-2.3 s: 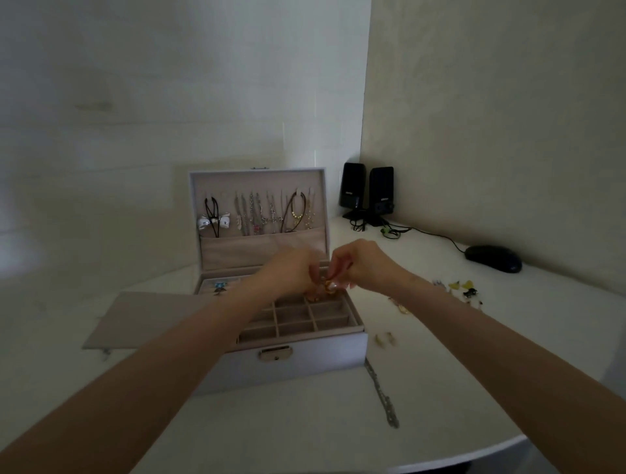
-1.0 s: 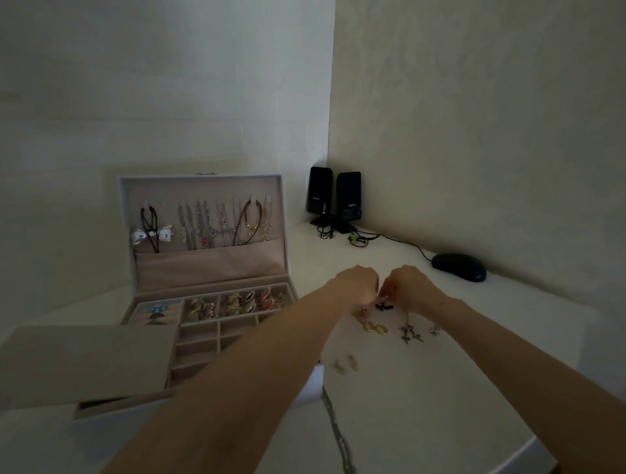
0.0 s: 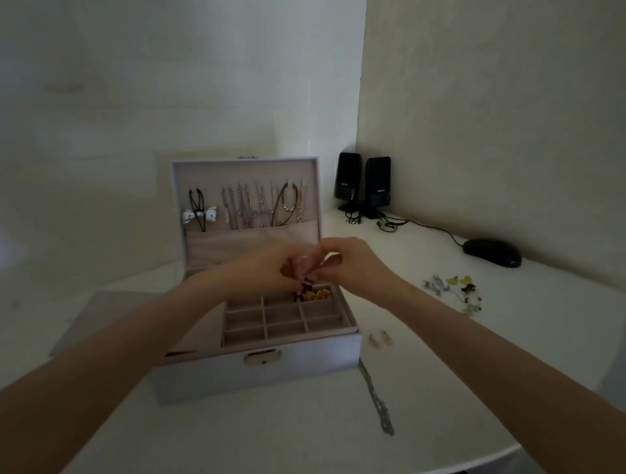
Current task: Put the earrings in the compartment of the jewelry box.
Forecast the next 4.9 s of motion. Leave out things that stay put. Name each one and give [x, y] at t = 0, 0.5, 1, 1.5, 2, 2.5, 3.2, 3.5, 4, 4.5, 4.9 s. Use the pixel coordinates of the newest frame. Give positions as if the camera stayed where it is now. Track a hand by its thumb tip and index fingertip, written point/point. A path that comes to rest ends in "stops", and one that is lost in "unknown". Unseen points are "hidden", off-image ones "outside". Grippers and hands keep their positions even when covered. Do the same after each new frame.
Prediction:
black and pink earring: [298, 292] [275, 297] [272, 299] stops
black and pink earring: [308, 284] [287, 297] stops
pinkish gold earring: [390, 293] [390, 293] [390, 293] [390, 293] [390, 293] [386, 295] [362, 261] [312, 300] [319, 312] stops
pinkish gold earring: [397, 293] [397, 293] [397, 293] [397, 293] [397, 293] [395, 295] [386, 297] [368, 284] [332, 311] stops
gold hoop earring: [400, 306] [400, 306] [400, 306] [400, 306] [400, 306] [400, 306] [400, 306] [400, 306] [400, 306] [400, 305] [363, 283]
gold hoop earring: [411, 308] [411, 308] [411, 308] [411, 308] [411, 308] [411, 308] [411, 308] [411, 308] [411, 308] [413, 307] [381, 295]
left hand: [306, 286]/[306, 277] [272, 297]/[275, 285] [278, 298]/[277, 288] [285, 256]/[284, 258] [380, 278]/[372, 274] [383, 290]/[379, 290] [362, 261]/[357, 255] [317, 292]/[313, 290] [357, 283]/[354, 278] [411, 312]/[394, 300] [369, 284]/[366, 274]
right hand: [310, 280]/[309, 272] [290, 288]/[282, 272] [285, 287]/[283, 284] [291, 281]/[288, 280] [396, 280]/[386, 275] [393, 291]/[393, 290] [385, 301]/[392, 298] [366, 286]/[373, 283] [370, 281]/[367, 272] [410, 309]/[412, 299] [375, 293]/[377, 286]

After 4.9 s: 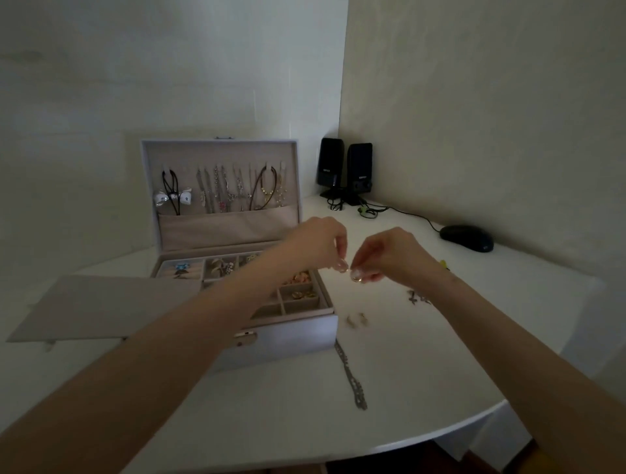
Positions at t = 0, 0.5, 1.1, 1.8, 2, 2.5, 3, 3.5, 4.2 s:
gold hoop earring: [341, 267] [323, 285] [297, 311] stops
gold hoop earring: [358, 278] [337, 291] [309, 309] stops
dark silver dangling earring: [413, 296] [413, 298] [413, 300] [324, 271] [269, 285] [262, 293] [256, 301] [251, 308] hidden
dark silver dangling earring: [425, 300] [426, 299] [427, 298] [346, 266] [302, 269] [263, 283] hidden hidden hidden
pale blue flower earring: [404, 266] [404, 266] [404, 266] [404, 266] [404, 266] [404, 266] [409, 269] [412, 270] [369, 253]
pale blue flower earring: [414, 267] [414, 267] [414, 267] [414, 267] [414, 267] [414, 267] [418, 268] [421, 268] [380, 248]
left hand: [347, 268]/[345, 258] [314, 280]/[312, 275] [415, 284]/[413, 271] [335, 261]/[332, 255] [279, 277]/[279, 270] [253, 292]/[254, 290] [317, 271]/[315, 268] [410, 269]/[400, 253] [361, 251]/[356, 247]
right hand: [354, 277]/[355, 270] [332, 281]/[328, 270] [421, 293]/[418, 288] [350, 260]/[352, 260] [305, 264]/[306, 265] [269, 272]/[269, 271] [344, 255]/[339, 254] [421, 258]/[412, 252] [375, 239]/[372, 235]

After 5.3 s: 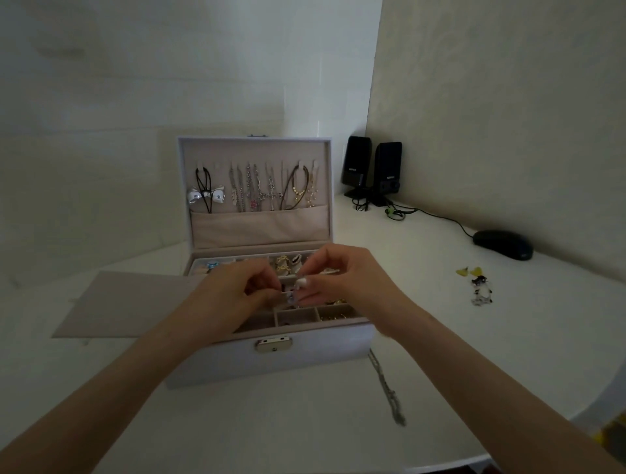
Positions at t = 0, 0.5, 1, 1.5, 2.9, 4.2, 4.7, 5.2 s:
pale blue flower earring: [290, 295] [293, 314] hidden hidden [292, 321] stops
pale blue flower earring: [296, 297] [308, 314] hidden hidden [309, 319] stops
yellow earring: [462, 272] [462, 272] [462, 272] [465, 269] [244, 290] stops
yellow earring: [476, 271] [476, 271] [476, 271] [477, 271] [258, 288] stops
pair of black flower earrings: [480, 281] [480, 281] [480, 281] [480, 281] [480, 281] [474, 283] [461, 266] [442, 257]
left hand: [279, 292]/[282, 291] [274, 301]/[294, 307] [325, 279]/[331, 280] [460, 270]/[455, 258] [251, 284]/[256, 282] [449, 271]/[457, 273] [462, 273]/[455, 259] [444, 271]/[437, 260]
right hand: [301, 287]/[303, 278] [308, 313]/[302, 311] [360, 267]/[362, 267] [478, 263]/[474, 260] [260, 274]/[262, 273] [467, 286]/[473, 282] [458, 265]/[457, 261] [465, 301]/[471, 288]

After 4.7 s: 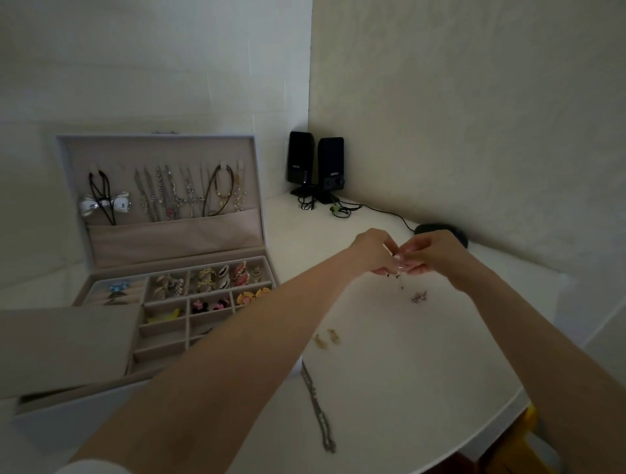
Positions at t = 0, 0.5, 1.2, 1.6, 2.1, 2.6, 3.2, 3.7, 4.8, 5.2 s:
pair of black flower earrings: [397, 266] [375, 259] [200, 259] [136, 282] [162, 330] [162, 339] [159, 334] [155, 338] [160, 337] [160, 337]
pair of small silver earrings: [419, 297] [419, 296] [358, 288] [250, 284] [164, 327] hidden hidden hidden hidden hidden
pair of pale gold earrings: [327, 338] [327, 338] [327, 338] [327, 338] hidden hidden hidden hidden [326, 337] [307, 287]
left hand: [400, 271]/[395, 257] [382, 271]/[374, 260] [213, 269]/[216, 259] [153, 288]/[151, 284] [169, 316]/[173, 304] [159, 325]/[162, 321] [151, 326]/[169, 332] [126, 317]/[157, 320] [124, 319]/[127, 328] [126, 307]/[124, 311]
right hand: [397, 263]/[396, 259] [405, 299]/[410, 285] [353, 288]/[359, 286] [248, 280]/[253, 276] [162, 318]/[169, 316] [205, 310]/[164, 321] [214, 301]/[189, 310] [209, 308]/[163, 319] [322, 339]/[316, 337] [301, 287]/[299, 284]

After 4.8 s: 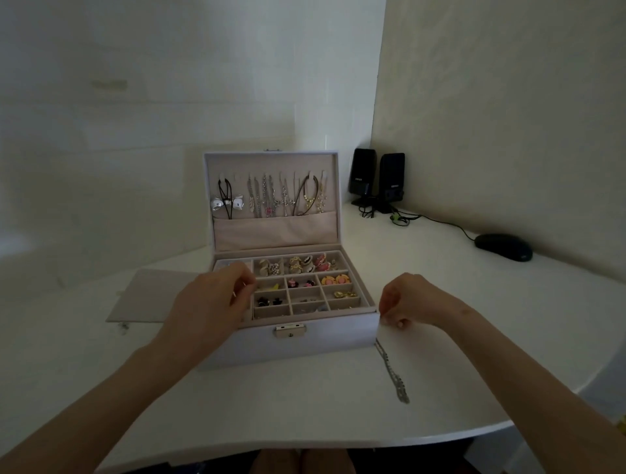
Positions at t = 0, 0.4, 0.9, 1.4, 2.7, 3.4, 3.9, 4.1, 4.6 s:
beige inner tray cover: [176, 296] [176, 296] [176, 296] [176, 296] [184, 299] [200, 277] stops
pair of pale gold earrings: [393, 322] [380, 276] [328, 253] [343, 245] [346, 244] [343, 246] [353, 250] stops
left hand: [250, 283]/[254, 289] [248, 276]/[252, 277] [260, 271]/[258, 265] [236, 264]/[229, 260] [196, 282]/[168, 261] [252, 272]/[239, 270] [308, 315]/[312, 302] [316, 314]/[315, 298] [336, 287]/[358, 284]
right hand: [390, 322]/[385, 320] [374, 275]/[373, 272] [327, 253]/[321, 246] [345, 247]/[338, 237] [349, 246]/[341, 236] [342, 250]/[337, 240] [353, 250]/[347, 242] stops

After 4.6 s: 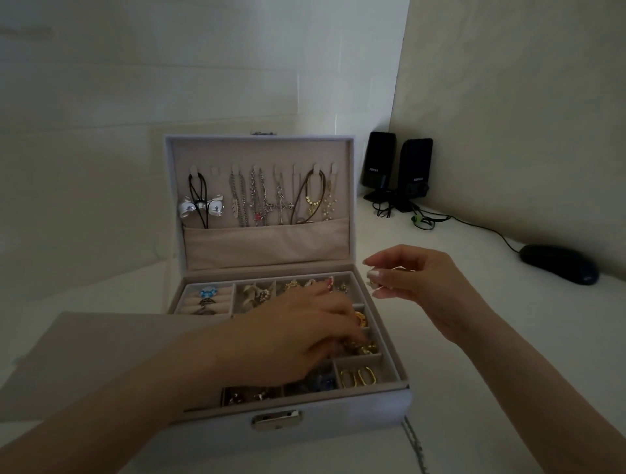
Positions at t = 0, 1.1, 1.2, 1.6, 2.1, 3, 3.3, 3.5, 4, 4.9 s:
beige inner tray cover: [112, 357] [112, 357] [112, 357] [112, 357] [112, 357] [131, 364] [160, 325] [297, 358] [312, 349] [312, 349]
pair of pale gold earrings: [374, 278] [373, 276] [371, 275] [358, 264] [352, 272] [317, 322] [352, 238] [350, 228] [342, 287] [326, 294]
left hand: [348, 339]/[380, 333] [275, 258]/[274, 259] [257, 270]/[254, 269] [253, 290]/[247, 278] [220, 286]/[198, 275] [128, 347]/[81, 297] [103, 184]/[150, 203] [254, 298]/[262, 297] [332, 341]/[321, 306] [262, 283]/[280, 280]
right hand: [373, 279]/[367, 266] [374, 276]/[366, 266] [373, 276]/[364, 266] [360, 268]/[352, 256] [349, 273]/[345, 263] [314, 310]/[285, 324] [354, 232]/[339, 227] [351, 225]/[338, 215] [345, 268]/[336, 285] [325, 298]/[319, 293]

